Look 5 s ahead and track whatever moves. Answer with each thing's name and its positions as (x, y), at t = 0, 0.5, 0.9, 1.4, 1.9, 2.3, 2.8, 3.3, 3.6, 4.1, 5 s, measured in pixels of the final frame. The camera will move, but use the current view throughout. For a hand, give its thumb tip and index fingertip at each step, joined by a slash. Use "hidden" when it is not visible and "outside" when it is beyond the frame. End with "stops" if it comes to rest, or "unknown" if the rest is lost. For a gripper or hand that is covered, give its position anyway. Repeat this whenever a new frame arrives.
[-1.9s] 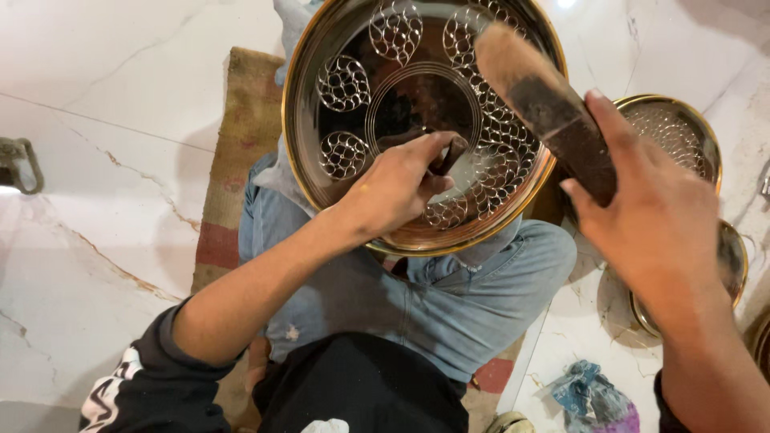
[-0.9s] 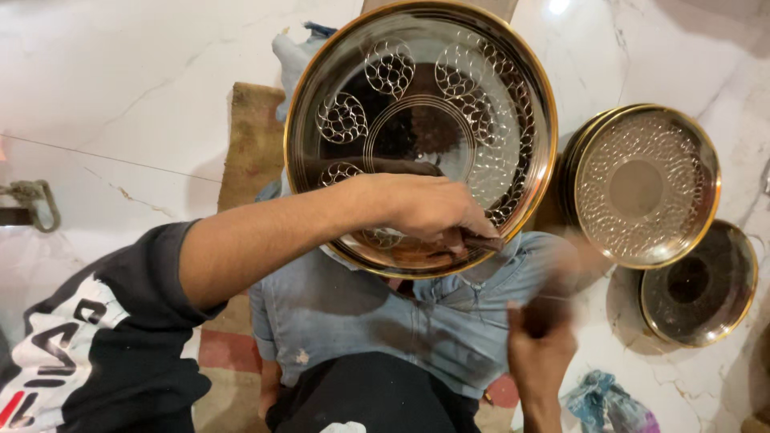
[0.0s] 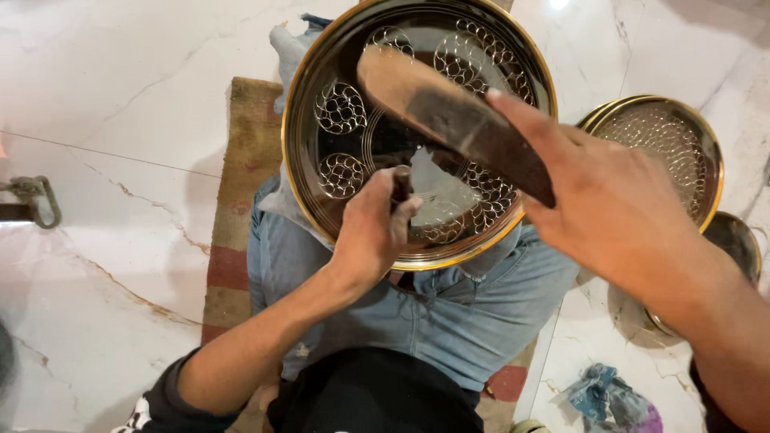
flat wooden mallet stick: (469, 126) (539, 148) (538, 162) (545, 264) (552, 270) (507, 194) (579, 228) (466, 342) stops
small dark metal punch: (401, 184) (444, 178) (446, 184) (480, 226) (478, 227) (430, 186) (261, 176) (250, 248) (225, 204) hidden hidden
blue and purple rag: (611, 401) (611, 401) (611, 401) (611, 401) (611, 401) (611, 401) (611, 401) (611, 401) (583, 333) (530, 205) (483, 220)
left hand: (414, 201)/(403, 176) (446, 200)/(449, 165) (434, 202)/(460, 169) (460, 245)/(496, 227) (460, 241)/(499, 223) (430, 206)/(436, 182) (290, 179)/(277, 158) (240, 225)/(253, 223) (235, 195)/(235, 175) (512, 222)/(508, 165) (488, 246)/(502, 213)
right hand: (540, 205)/(482, 111) (547, 210)/(581, 124) (561, 212)/(593, 146) (528, 299)/(574, 277) (516, 306)/(569, 269) (562, 221)/(575, 151) (533, 252)/(600, 214) (587, 336)/(618, 337) (611, 298)/(629, 298) (477, 212)/(498, 188) (452, 214)/(462, 193)

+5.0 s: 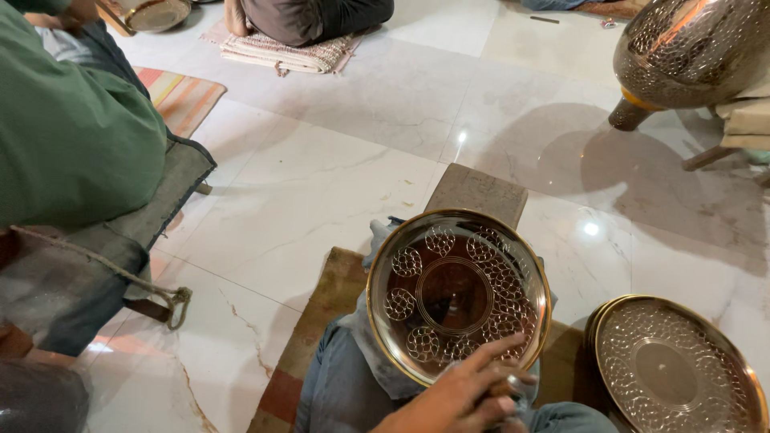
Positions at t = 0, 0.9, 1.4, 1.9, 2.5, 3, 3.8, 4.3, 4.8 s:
flat wooden mallet stick: outside outside outside outside outside outside (541, 332) (543, 405) outside
small dark metal punch: hidden (338, 309) (355, 310) (355, 314) (341, 310) (459, 326) (487, 353) (506, 389) (506, 404)
blue and purple rag: (511, 387) outside (429, 305) (508, 330) outside hidden hidden hidden hidden
left hand: (510, 396)/(522, 369) (354, 305)/(355, 302) (367, 312)/(365, 311) (367, 314)/(366, 315) (356, 314)/(347, 306) (474, 348)/(468, 322) (482, 372)/(495, 342) (488, 406)/(523, 389) (481, 413)/(517, 410)
right hand: (485, 388)/(495, 368) outside (457, 309)/(443, 277) (525, 333)/(522, 312) outside outside outside/(587, 362) outside outside

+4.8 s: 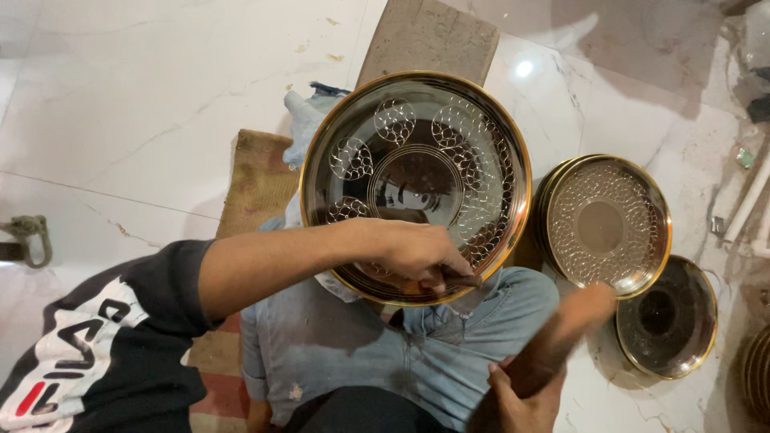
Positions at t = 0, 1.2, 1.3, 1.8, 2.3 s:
flat wooden mallet stick: (544, 355) (502, 230) (497, 202) (592, 254) (532, 328)
small dark metal punch: (462, 280) (394, 239) (412, 235) (449, 250) (461, 280)
left hand: (439, 292)/(472, 283) (405, 254)/(398, 234) (424, 257)/(422, 224) (431, 268)/(462, 231) (443, 301)/(480, 281)
right hand: (499, 367)/(551, 342) (527, 265)/(481, 200) (507, 268)/(517, 191) (537, 287)/(578, 250) (501, 362)/(541, 332)

